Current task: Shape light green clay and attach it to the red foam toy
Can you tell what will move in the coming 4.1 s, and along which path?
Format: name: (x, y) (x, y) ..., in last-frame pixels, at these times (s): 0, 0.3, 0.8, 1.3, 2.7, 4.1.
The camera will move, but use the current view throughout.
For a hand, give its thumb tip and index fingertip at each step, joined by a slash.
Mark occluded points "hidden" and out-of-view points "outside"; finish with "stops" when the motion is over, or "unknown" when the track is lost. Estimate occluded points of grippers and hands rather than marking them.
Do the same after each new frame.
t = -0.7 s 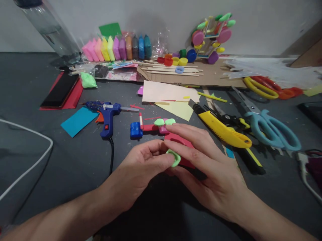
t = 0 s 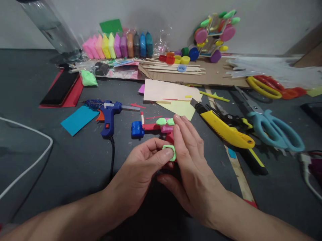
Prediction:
left hand: (177, 146)/(176, 152) (177, 147)/(178, 150) (180, 146)/(177, 148) (179, 147)/(178, 149) (180, 150)/(178, 153) (187, 136)/(181, 140)
right hand: (157, 170)/(170, 125) (158, 169)/(172, 125) (159, 170)/(167, 126) (161, 174)/(168, 126) (168, 163)/(168, 135) (172, 163)/(165, 137)

